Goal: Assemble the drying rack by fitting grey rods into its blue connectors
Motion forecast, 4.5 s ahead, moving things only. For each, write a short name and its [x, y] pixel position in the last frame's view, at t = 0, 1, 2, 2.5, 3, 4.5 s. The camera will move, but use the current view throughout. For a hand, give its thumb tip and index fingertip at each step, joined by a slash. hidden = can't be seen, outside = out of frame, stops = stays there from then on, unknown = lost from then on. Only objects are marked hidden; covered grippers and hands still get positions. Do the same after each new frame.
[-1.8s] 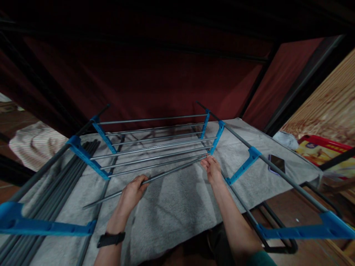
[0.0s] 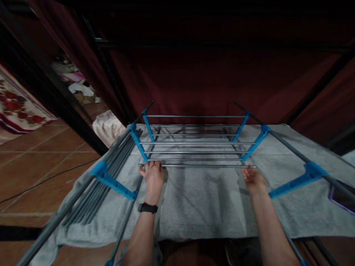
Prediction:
left hand: [160, 168]/[162, 165] [147, 162]/[143, 163] [148, 161]/[146, 164] [150, 162]/[148, 161] [155, 162]/[153, 163] [160, 166]/[159, 164]
right hand: [248, 168]/[250, 167] [249, 171]/[252, 169] [248, 174]/[250, 169] [246, 172]/[249, 168] [244, 170]/[247, 167] [239, 160]/[242, 160]

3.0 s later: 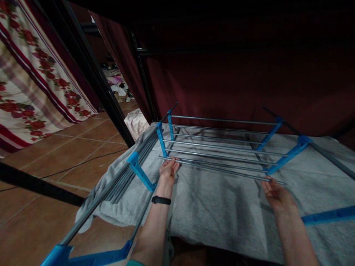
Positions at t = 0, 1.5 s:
right hand: [270, 183]/[274, 181] [265, 171]/[269, 172]

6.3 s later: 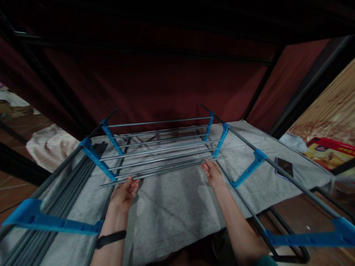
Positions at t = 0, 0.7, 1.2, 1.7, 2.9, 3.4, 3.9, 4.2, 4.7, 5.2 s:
left hand: [133, 180]/[132, 179] [134, 182]/[133, 180] [133, 182]/[132, 180] [133, 182]/[131, 181] [130, 182]/[130, 180] [124, 181]/[121, 184] [112, 184]/[107, 186] [112, 186]/[105, 192] [115, 189]/[113, 186] [117, 188]/[114, 186]
right hand: [205, 159]/[210, 164] [204, 161]/[207, 161] [207, 160]/[209, 159] [208, 159]/[212, 160] [208, 160]/[212, 161] [215, 163]/[219, 164] [217, 160]/[221, 162] [216, 159]/[221, 161] [216, 155]/[217, 155] [217, 155]/[224, 152]

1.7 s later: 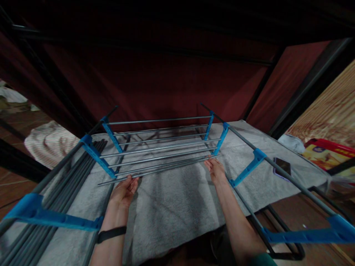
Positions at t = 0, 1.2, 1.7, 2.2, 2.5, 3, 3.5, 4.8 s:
grey metal rod: [165, 168] [167, 168] [171, 170] [173, 169] [171, 170] [167, 169] [168, 169] [171, 168]
left hand: [133, 179]/[131, 178] [130, 179]/[130, 177] [124, 178]/[121, 181] [112, 181]/[107, 183] [112, 183]/[105, 188] [115, 186]/[112, 183] [116, 185]/[113, 183] [127, 178]/[123, 178]
right hand: [208, 158]/[211, 159] [208, 159]/[212, 160] [214, 162]/[219, 162] [217, 159]/[221, 161] [216, 157]/[221, 160] [216, 154]/[217, 153] [217, 154]/[223, 151] [210, 158]/[215, 160]

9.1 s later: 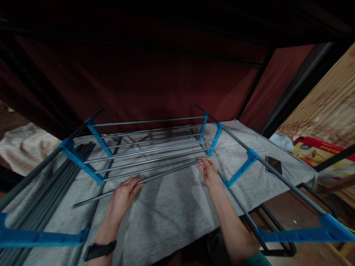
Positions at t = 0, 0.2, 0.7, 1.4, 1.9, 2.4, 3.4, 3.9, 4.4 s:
grey metal rod: [153, 177] [153, 177] [153, 177] [153, 177] [153, 177] [159, 178] [184, 173] [185, 175] [187, 173]
left hand: [142, 184]/[143, 181] [142, 184]/[143, 182] [141, 184]/[143, 181] [141, 184]/[144, 181] [141, 184]/[144, 181] [143, 186]/[147, 183] [141, 189]/[146, 186] [145, 189]/[150, 186] [147, 189]/[151, 186]
right hand: [202, 158]/[205, 159] [202, 158]/[205, 159] [207, 157]/[205, 158] [201, 159]/[204, 160] [199, 161]/[203, 160] [201, 161]/[203, 161] [212, 165]/[211, 163] unknown

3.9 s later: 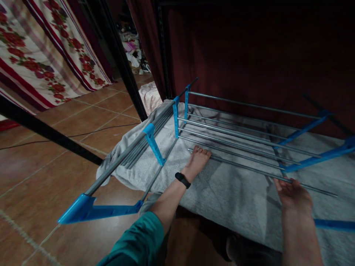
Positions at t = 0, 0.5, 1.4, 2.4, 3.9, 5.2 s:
grey metal rod: [251, 169] [249, 169] [232, 156] [221, 152] [222, 152] [231, 157]
left hand: [205, 157]/[209, 157] [208, 158]/[210, 158] [191, 143]/[187, 137] [181, 140]/[182, 140] [188, 140]/[187, 140] [183, 137]/[182, 139]

